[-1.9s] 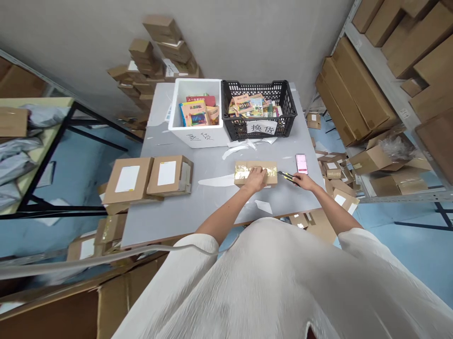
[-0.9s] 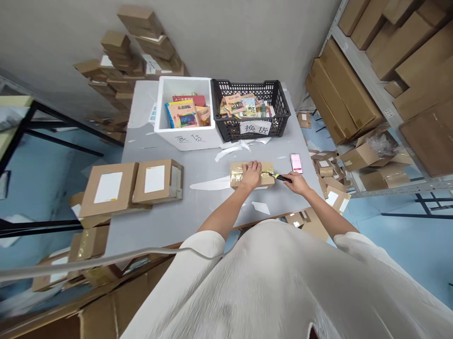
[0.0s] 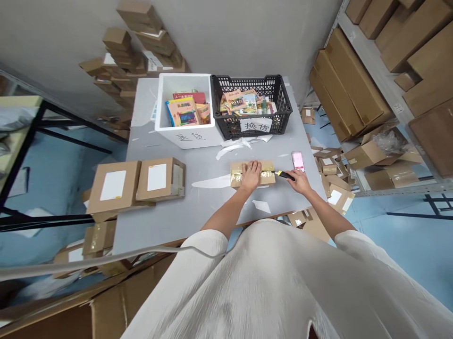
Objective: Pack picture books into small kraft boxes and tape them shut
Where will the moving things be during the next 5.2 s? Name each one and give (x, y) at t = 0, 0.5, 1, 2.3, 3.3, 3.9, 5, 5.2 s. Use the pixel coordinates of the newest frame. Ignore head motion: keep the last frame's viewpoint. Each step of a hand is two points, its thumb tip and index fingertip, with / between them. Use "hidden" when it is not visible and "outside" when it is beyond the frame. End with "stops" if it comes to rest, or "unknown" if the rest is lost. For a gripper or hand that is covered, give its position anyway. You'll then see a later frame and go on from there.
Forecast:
black and yellow utility knife: (285, 175) (286, 174) (295, 168) (264, 174) (267, 168) (275, 170) (277, 171) (280, 175)
left hand: (258, 175)/(262, 162) (258, 175)/(262, 161) (258, 174)/(261, 163) (244, 181)/(248, 177) (252, 190)/(260, 172) (262, 189)/(263, 178) stops
right hand: (286, 178)/(283, 173) (287, 177)/(284, 171) (294, 172)/(292, 166) (265, 179)/(265, 174) (267, 173)/(269, 171) (275, 174)/(276, 176) (280, 172)/(278, 171) (281, 177)/(281, 178)

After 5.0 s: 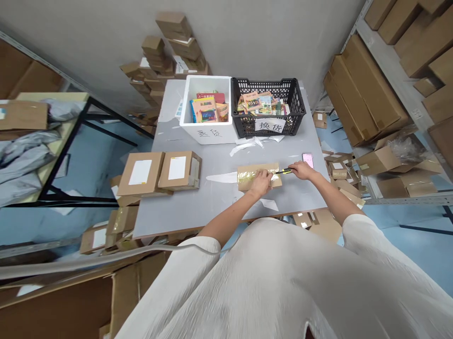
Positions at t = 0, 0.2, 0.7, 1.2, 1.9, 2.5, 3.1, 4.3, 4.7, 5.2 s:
black and yellow utility knife: (287, 170) (289, 175) (292, 181) (292, 184) (289, 181) (288, 181) (288, 177) (295, 177) (297, 174) (282, 184)
left hand: (270, 188)/(273, 177) (270, 188)/(273, 177) (270, 189)/(274, 178) (270, 188)/(273, 176) (265, 178)/(270, 166) (266, 175)/(270, 164) (266, 176)/(269, 166) (247, 192)/(249, 182) (246, 190)/(248, 183) (245, 185)/(241, 173)
right hand: (290, 172)/(287, 171) (291, 176)/(290, 178) (293, 182)/(294, 183) (293, 184)/(295, 185) (292, 183)/(288, 177) (292, 185)/(288, 178) (291, 182)/(288, 175) (294, 180)/(296, 179) (295, 182)/(298, 179) (281, 177)/(281, 171)

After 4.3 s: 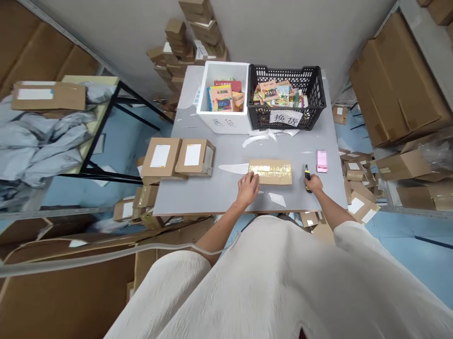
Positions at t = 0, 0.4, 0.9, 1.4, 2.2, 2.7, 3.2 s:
left hand: (256, 185)/(259, 175) (255, 183)/(257, 176) (254, 178)/(252, 165) (255, 180)/(252, 165) (256, 186)/(258, 183) (259, 194)/(266, 184) (254, 191)/(248, 174)
right hand: (304, 178)/(307, 177) (306, 179)/(309, 176) (291, 173)/(292, 167) (290, 162)/(291, 155) (284, 168)/(285, 157) (278, 173)/(284, 158) (278, 174)/(284, 158)

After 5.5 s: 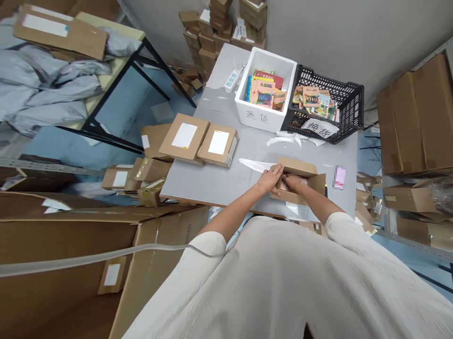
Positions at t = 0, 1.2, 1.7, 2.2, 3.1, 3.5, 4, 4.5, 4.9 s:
small taped kraft box: (297, 181) (294, 180) (290, 178) (289, 179) (292, 180) (294, 179) (296, 173) (279, 152) (267, 148)
translucent white wrapping sleeve: hidden (320, 163) (347, 163) (316, 188) (314, 195) stops
small peach picture book: hidden (327, 157) (359, 159) (321, 184) hidden hidden hidden hidden hidden
left hand: (279, 194)/(286, 166) (275, 193)/(284, 165) (274, 191)/(283, 165) (273, 191)/(282, 165) (276, 182)/(270, 160) (275, 186)/(282, 169) (279, 179)/(285, 166) (267, 161)/(267, 144) (258, 154)/(256, 140)
right hand: (287, 187)/(282, 181) (339, 159)/(337, 155) (370, 163)/(371, 164) (329, 183)/(327, 182) (313, 181)/(315, 179) (310, 181)/(313, 177) (313, 175)/(316, 171) (294, 159)/(295, 153) (283, 154)/(286, 147)

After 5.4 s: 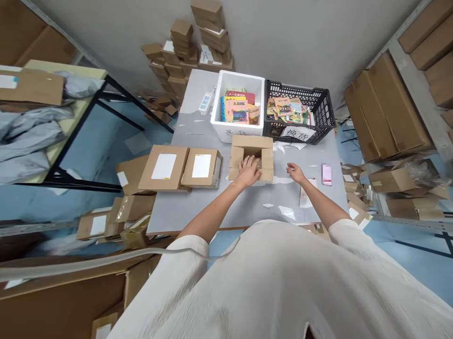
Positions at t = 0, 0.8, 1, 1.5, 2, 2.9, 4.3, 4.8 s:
translucent white wrapping sleeve: (306, 195) (305, 192) (304, 192) (296, 190) (293, 195) (286, 196) (298, 192) (291, 176)
small peach picture book: hidden (308, 187) (307, 187) (305, 183) (303, 183) (295, 187) (304, 179) (303, 180)
left hand: (259, 171)/(260, 159) (298, 196)/(301, 188) (301, 201)/(302, 193) (294, 200)/(294, 191) (289, 197)/(287, 190) (286, 203)/(286, 193) (289, 193)/(292, 191) (279, 174)/(285, 173)
right hand: (285, 167)/(285, 165) (314, 194)/(312, 192) (310, 193)/(308, 191) (298, 188)/(297, 181) (297, 192)/(293, 189) (293, 191)/(301, 191) (311, 183)/(308, 183) (298, 168)/(296, 163)

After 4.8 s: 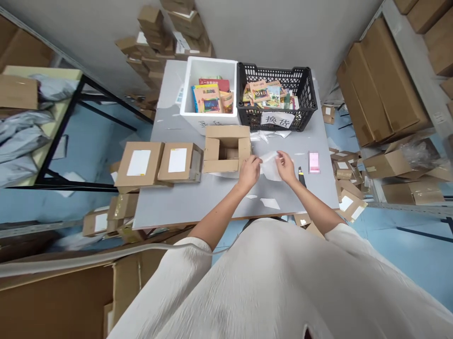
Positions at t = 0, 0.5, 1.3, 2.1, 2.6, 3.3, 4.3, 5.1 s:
translucent white wrapping sleeve: (270, 166) (229, 145) (229, 148) (229, 153) stops
small peach picture book: (285, 169) (279, 170) (279, 170) (279, 170) (286, 167) (285, 168) (277, 172) (273, 174)
left hand: (256, 165)/(263, 163) (233, 154)/(235, 151) (233, 157)/(235, 151) (261, 160)/(267, 155) (277, 180)/(281, 176) (281, 179)/(281, 176) (267, 178)/(267, 173) (269, 170)/(266, 173)
right hand: (276, 157)/(275, 152) (241, 152)/(236, 149) (239, 161)/(234, 157) (277, 163)/(274, 160) (291, 178)/(288, 175) (287, 180)/(284, 177) (280, 173)/(281, 174) (280, 175)/(282, 175)

